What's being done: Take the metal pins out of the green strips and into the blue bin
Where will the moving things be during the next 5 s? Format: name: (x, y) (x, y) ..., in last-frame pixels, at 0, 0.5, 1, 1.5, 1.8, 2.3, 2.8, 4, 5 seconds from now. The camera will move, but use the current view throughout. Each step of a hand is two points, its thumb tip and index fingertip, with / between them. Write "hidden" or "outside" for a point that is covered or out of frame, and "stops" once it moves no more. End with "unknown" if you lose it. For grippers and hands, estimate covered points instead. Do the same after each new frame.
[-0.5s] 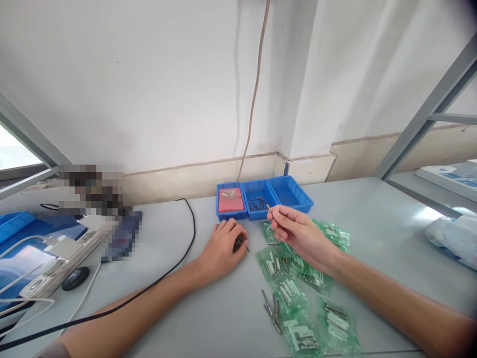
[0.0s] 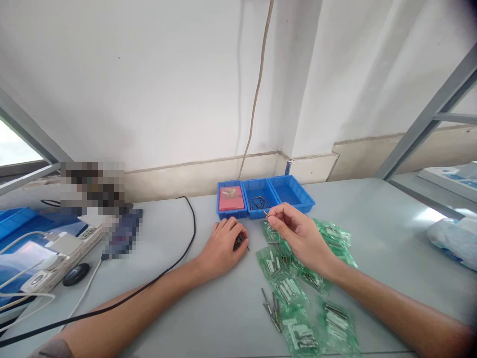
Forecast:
small metal pin: (266, 214) (264, 218) (273, 202) (267, 214) (265, 217) (269, 208) (268, 208) hidden hidden
small metal pin: hidden hidden hidden hidden hidden hidden hidden (253, 241) (259, 231)
right hand: (269, 216)/(269, 221) (268, 220)/(270, 224) (276, 207)/(276, 215) (268, 217)/(272, 219) (270, 219)/(273, 221) (271, 211)/(271, 219) (273, 210)/(273, 210) (259, 241)/(260, 246) (270, 233)/(273, 239)

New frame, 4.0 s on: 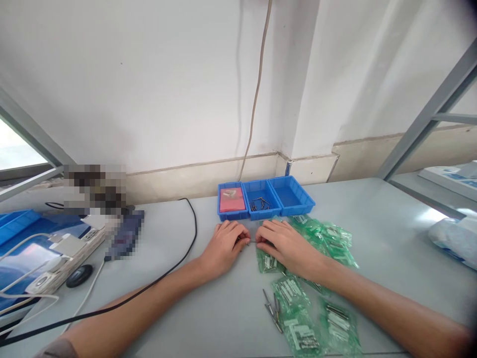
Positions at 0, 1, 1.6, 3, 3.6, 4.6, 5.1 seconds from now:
small metal pin: (254, 242) (260, 232) (265, 210) (270, 206) (273, 208) (276, 200) (272, 206)
right hand: (260, 242)/(261, 247) (271, 234)/(274, 239) (270, 215)/(268, 217) (271, 212)/(271, 213) (270, 212)/(277, 216) (276, 205)/(274, 210) (271, 210)/(274, 213)

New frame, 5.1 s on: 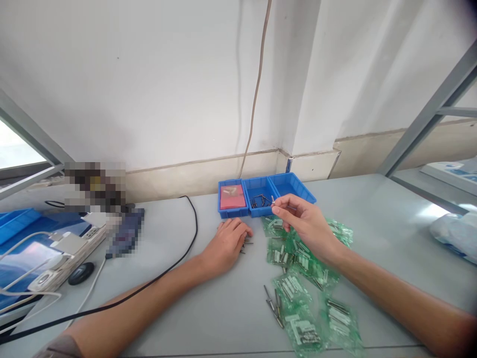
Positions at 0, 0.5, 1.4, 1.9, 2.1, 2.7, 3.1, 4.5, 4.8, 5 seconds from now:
small metal pin: (273, 203) (271, 209) (275, 200) (267, 206) (266, 211) (268, 209) (270, 205) (272, 201) (268, 207) (267, 209)
right hand: (272, 206)/(275, 209) (270, 212)/(278, 215) (277, 202)/(273, 211) (270, 211)/(272, 215) (267, 215)/(273, 217) (268, 213)/(275, 216) (271, 210)/(276, 216) (273, 207)/(272, 209) (268, 213)/(273, 213) (268, 215)/(273, 215)

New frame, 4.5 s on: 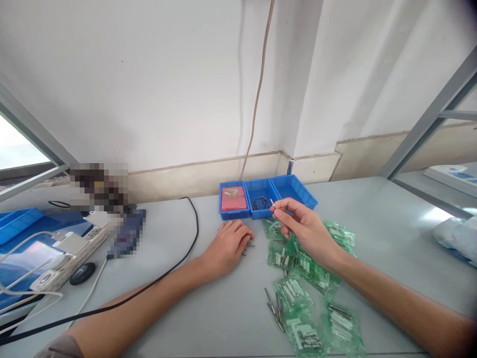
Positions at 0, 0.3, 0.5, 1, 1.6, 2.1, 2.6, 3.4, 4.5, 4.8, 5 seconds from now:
small metal pin: (273, 204) (269, 210) (268, 212) (274, 202) (266, 213) (269, 208) (276, 200) (268, 208) hidden hidden hidden
left hand: (247, 235)/(252, 240) (247, 235)/(252, 241) (247, 235)/(252, 240) (247, 235)/(252, 241) (248, 235)/(252, 241) (248, 235)/(252, 241) (248, 235)/(252, 241) (247, 235)/(252, 240) (248, 235)/(252, 240) (248, 236)/(252, 241) (246, 246)/(251, 242)
right hand: (274, 210)/(273, 211) (269, 215)/(274, 215) (269, 217)/(274, 217) (278, 206)/(275, 214) (270, 216)/(273, 218) (273, 211)/(273, 215) (280, 203)/(277, 213) (272, 212)/(274, 214) (275, 214)/(268, 199) (268, 228)/(267, 234) (265, 238)/(265, 242)

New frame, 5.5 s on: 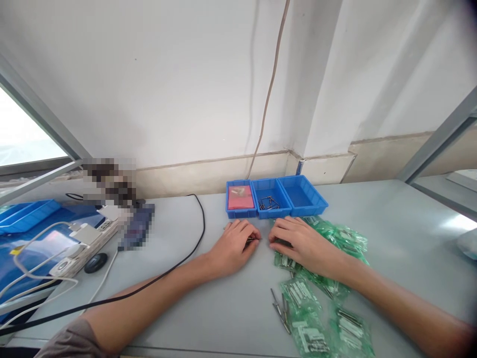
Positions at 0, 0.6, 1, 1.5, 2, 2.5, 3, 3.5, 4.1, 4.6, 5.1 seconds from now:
small metal pin: hidden hidden hidden (264, 243) (264, 243) (269, 233) (274, 222) hidden hidden hidden hidden
left hand: (256, 241)/(259, 241) (257, 240)/(260, 241) (257, 240)/(261, 242) (257, 241)/(261, 242) (257, 241)/(260, 243) (257, 240)/(260, 241) (252, 237)/(257, 234) (270, 259)/(262, 233) (262, 254)/(266, 236) (257, 247)/(262, 240) (256, 247)/(259, 242)
right hand: (271, 243)/(274, 247) (270, 243)/(274, 245) (270, 242)/(275, 249) (269, 243)/(274, 248) (268, 243)/(272, 248) (273, 235)/(273, 242) (283, 219)/(289, 224) (289, 208)/(289, 213) (290, 206)/(290, 210) (289, 205)/(289, 210) (292, 199)/(288, 210)

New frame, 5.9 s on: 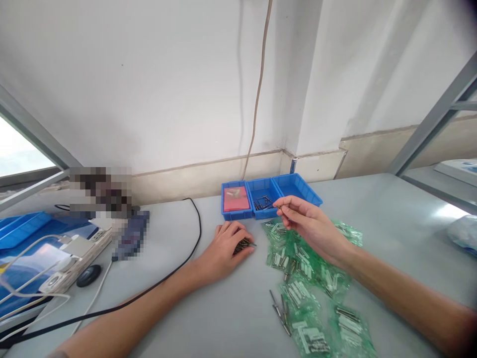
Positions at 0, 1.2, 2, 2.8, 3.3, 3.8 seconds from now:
right hand: (281, 206)/(276, 206) (273, 215)/(277, 217) (278, 209)/(275, 218) stops

